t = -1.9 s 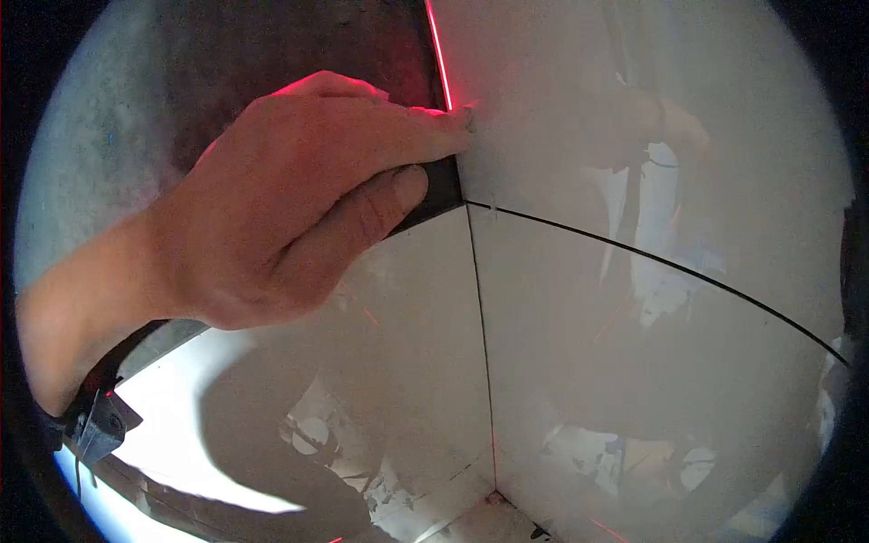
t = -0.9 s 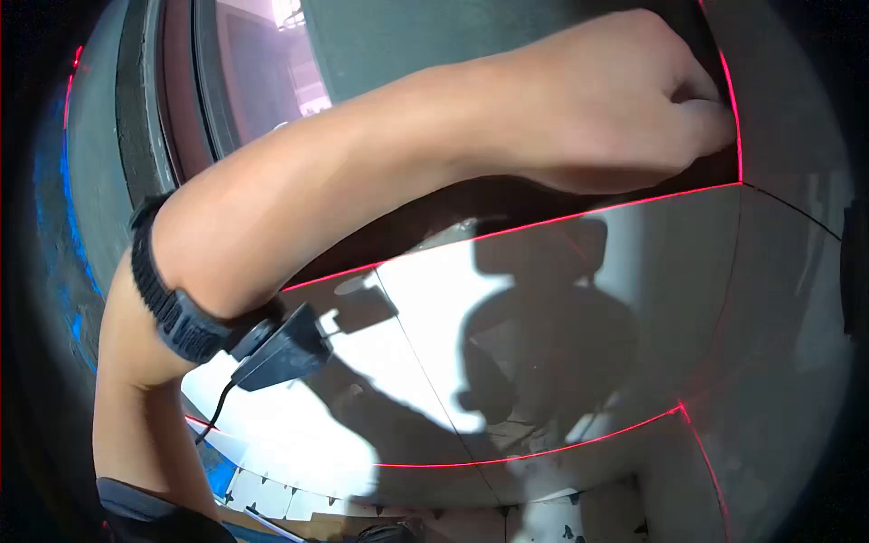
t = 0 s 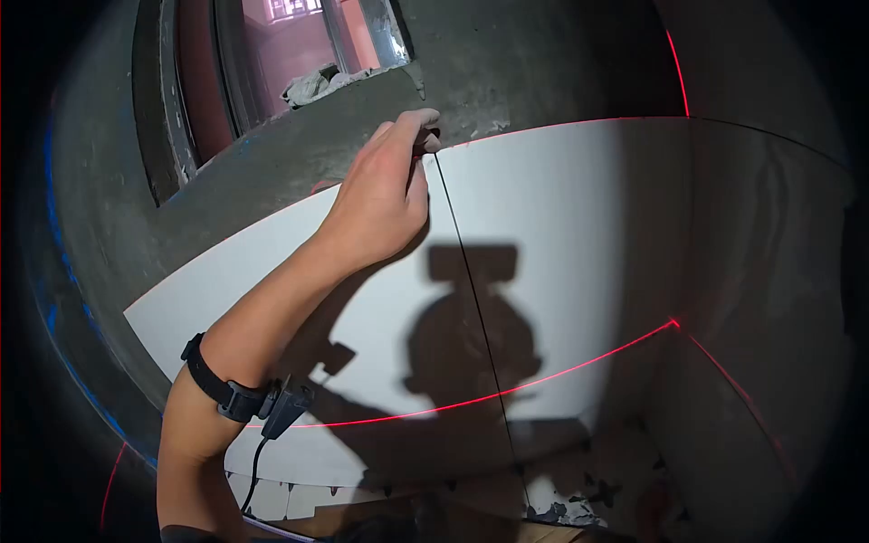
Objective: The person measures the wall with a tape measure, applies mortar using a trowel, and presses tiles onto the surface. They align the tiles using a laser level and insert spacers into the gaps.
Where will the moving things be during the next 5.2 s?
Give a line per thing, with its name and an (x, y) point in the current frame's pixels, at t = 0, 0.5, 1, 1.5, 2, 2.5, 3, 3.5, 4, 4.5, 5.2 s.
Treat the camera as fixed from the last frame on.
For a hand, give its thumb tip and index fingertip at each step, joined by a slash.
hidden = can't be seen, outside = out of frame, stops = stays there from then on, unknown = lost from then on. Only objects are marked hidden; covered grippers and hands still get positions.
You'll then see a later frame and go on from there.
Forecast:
left hand: (412, 162)/(431, 118) (423, 161)/(438, 117) (424, 160)/(438, 118) (423, 161)/(438, 119) (433, 158)/(434, 116) (451, 136)/(444, 111) (436, 155)/(432, 128) (448, 150)/(434, 116) (451, 154)/(438, 116) (437, 152)/(425, 120) (442, 149)/(436, 115)

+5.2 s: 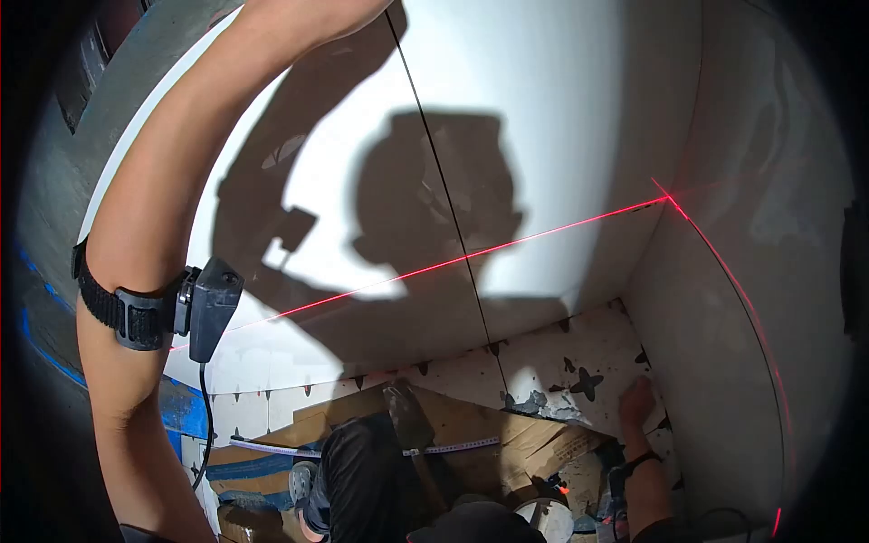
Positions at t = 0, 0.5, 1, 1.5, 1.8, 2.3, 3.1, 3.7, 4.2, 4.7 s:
steel trowel with wooden handle: (413, 425) (413, 425) (413, 425) (413, 425) (413, 425) (413, 425) (413, 425) (413, 423) (400, 411) (401, 411)
left hand: outside outside outside outside outside outside (361, 70)/(351, 55) (438, 473)/(421, 475) (413, 457)/(403, 458) (411, 457)/(404, 458)
right hand: (633, 386)/(638, 381) (634, 386)/(638, 383) (633, 387)/(638, 382) (634, 386)/(639, 380) (635, 385)/(640, 380) (634, 386)/(640, 381) (636, 383)/(642, 375) (614, 376)/(620, 370) (487, 359)/(493, 353) (484, 356)/(489, 349)

